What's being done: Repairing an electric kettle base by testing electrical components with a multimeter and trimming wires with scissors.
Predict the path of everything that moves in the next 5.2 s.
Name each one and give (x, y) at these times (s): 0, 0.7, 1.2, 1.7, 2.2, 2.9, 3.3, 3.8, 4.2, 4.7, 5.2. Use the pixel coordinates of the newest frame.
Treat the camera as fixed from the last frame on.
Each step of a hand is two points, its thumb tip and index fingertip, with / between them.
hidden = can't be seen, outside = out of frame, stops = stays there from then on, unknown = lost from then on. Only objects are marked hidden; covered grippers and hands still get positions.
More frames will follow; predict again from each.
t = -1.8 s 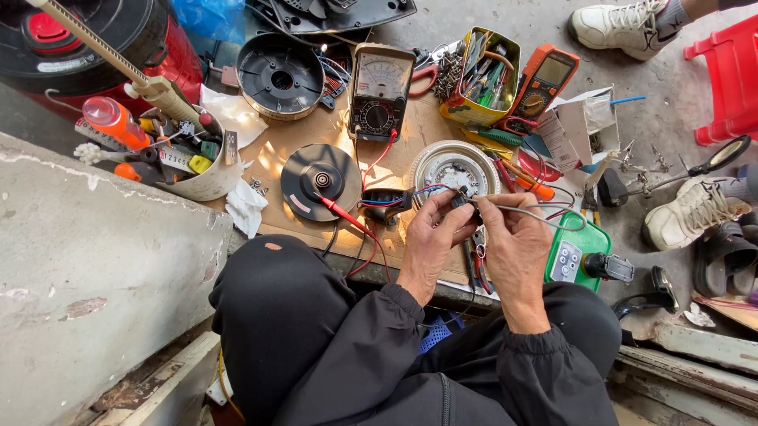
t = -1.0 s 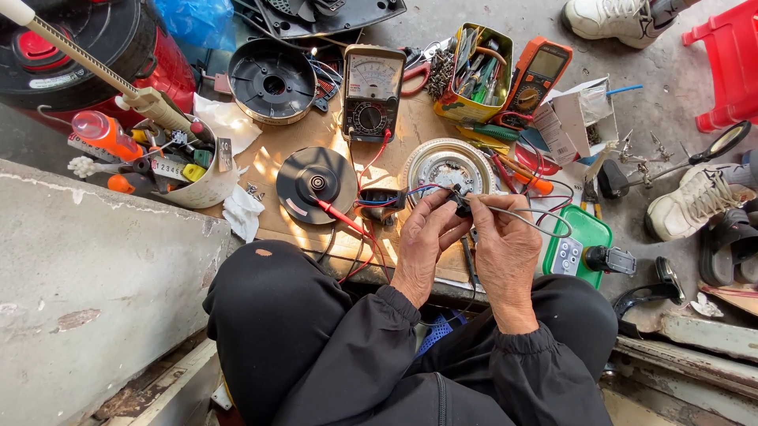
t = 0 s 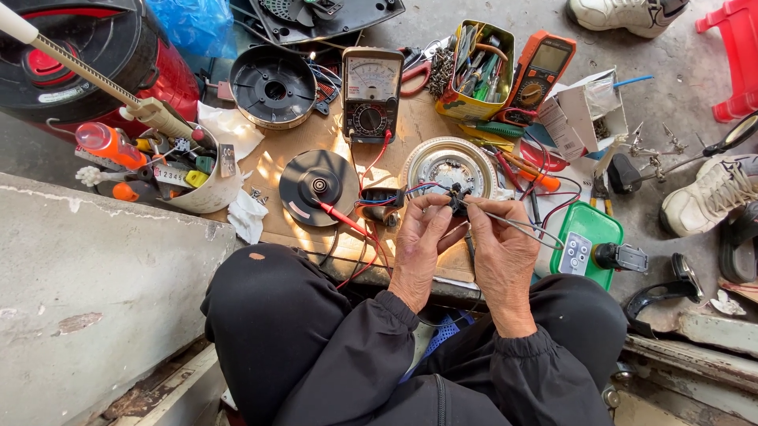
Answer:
looped grey wire: (527, 227) (534, 219) (527, 219) (513, 226) (527, 216) (529, 216) (531, 219) (535, 212) (534, 216) (536, 209) (541, 207)
left hand: (446, 209)/(443, 202) (443, 205)/(446, 190) (447, 207)/(446, 191) (457, 207)/(452, 189) (457, 207)/(452, 188) (458, 210)/(452, 189) (457, 209)/(451, 190) stops

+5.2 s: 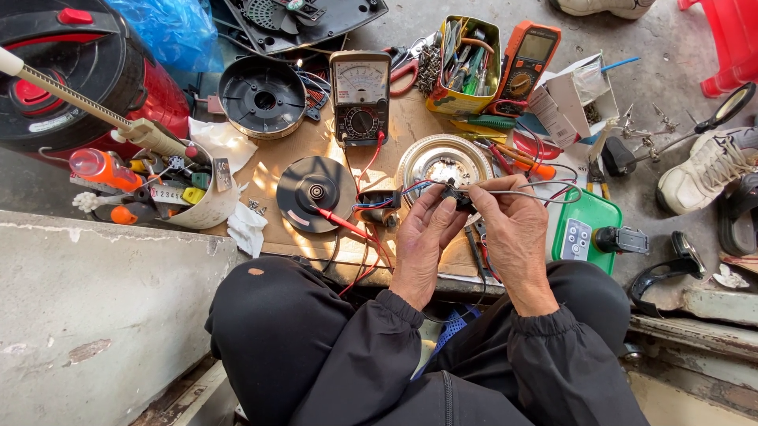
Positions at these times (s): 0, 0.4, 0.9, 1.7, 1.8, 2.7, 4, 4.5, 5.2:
looped grey wire: (539, 193) (532, 203) (526, 211) (549, 195) (550, 192) (533, 204) (531, 204) (534, 203) (536, 197)
left hand: (450, 203)/(443, 187) (451, 204)/(444, 188) (456, 205)/(444, 187) (437, 205)/(436, 186) (432, 203)/(437, 186) (426, 192)/(432, 183) (438, 200)/(433, 192) stops

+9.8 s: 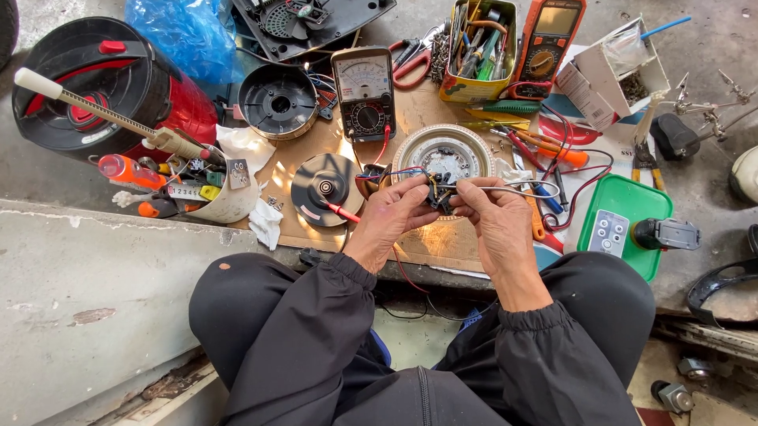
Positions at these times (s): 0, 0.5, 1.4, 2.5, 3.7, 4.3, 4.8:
looped grey wire: (521, 189) (521, 187) (511, 203) (509, 200) (521, 192) (523, 191) (518, 199)
left hand: (422, 190)/(428, 176) (421, 191)/(430, 178) (423, 189)/(426, 180) (423, 188)/(429, 178) (444, 187)/(435, 177) (446, 193)/(434, 178) (424, 185)/(434, 178)

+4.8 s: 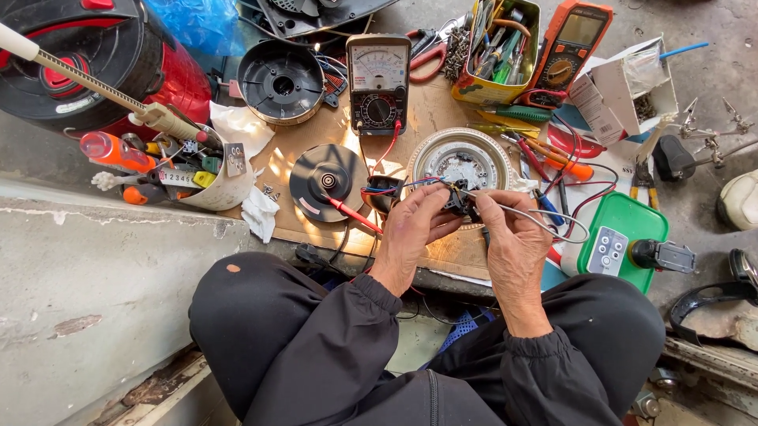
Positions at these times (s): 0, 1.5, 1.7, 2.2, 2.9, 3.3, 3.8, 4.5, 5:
looped grey wire: (545, 221) (540, 222) (538, 219) (538, 218) (543, 207) (540, 214) (537, 219) (485, 243) (502, 221)
left hand: (444, 194)/(451, 186) (441, 180)/(440, 191) (442, 180)/(440, 189) (443, 180)/(443, 187) (440, 181)/(445, 186) (440, 181)/(444, 186) (440, 178)/(444, 187) (447, 189)/(444, 185) (450, 193)/(445, 185)
right hand: (476, 198)/(479, 197) (474, 198)/(476, 199) (473, 196)/(474, 196) (468, 199)/(470, 198) (473, 196)/(476, 194) (471, 198)/(474, 198) (471, 197)/(474, 195) (459, 200)/(460, 200) (463, 193)/(462, 193)

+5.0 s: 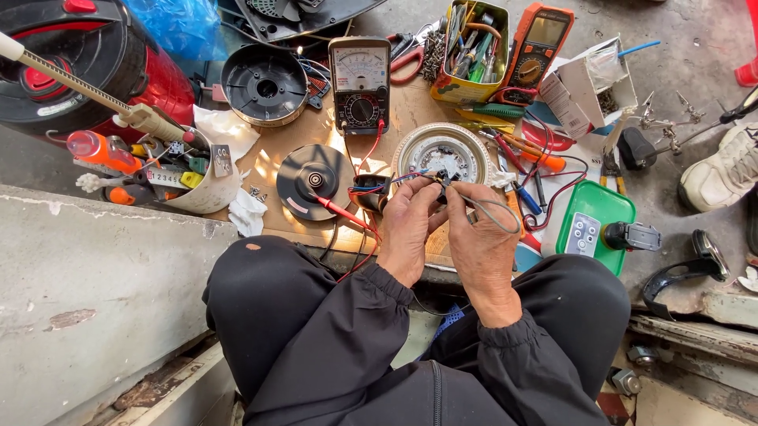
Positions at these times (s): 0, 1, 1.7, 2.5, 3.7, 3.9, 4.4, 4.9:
black kettle thermostat connector: (441, 189) (448, 194) (445, 193) (445, 190) (451, 187) (450, 187) (448, 188) (458, 189)
looped grey wire: (488, 212) (523, 191) (511, 203) (483, 232) (538, 204) (537, 210) (580, 204) (536, 183)
left hand: (438, 188)/(432, 181) (442, 192)/(438, 179) (442, 195)/(434, 180) (440, 195)/(434, 182) (448, 190)/(443, 176) (454, 195)/(443, 175) (445, 194)/(436, 175) (443, 184)/(436, 173)
right hand: (450, 186)/(449, 186) (459, 189)/(456, 187) (457, 194)/(454, 191) (452, 196)/(450, 193) (500, 175)/(492, 165) (503, 178)/(502, 166) (531, 178)/(525, 163) (494, 174)/(482, 168)

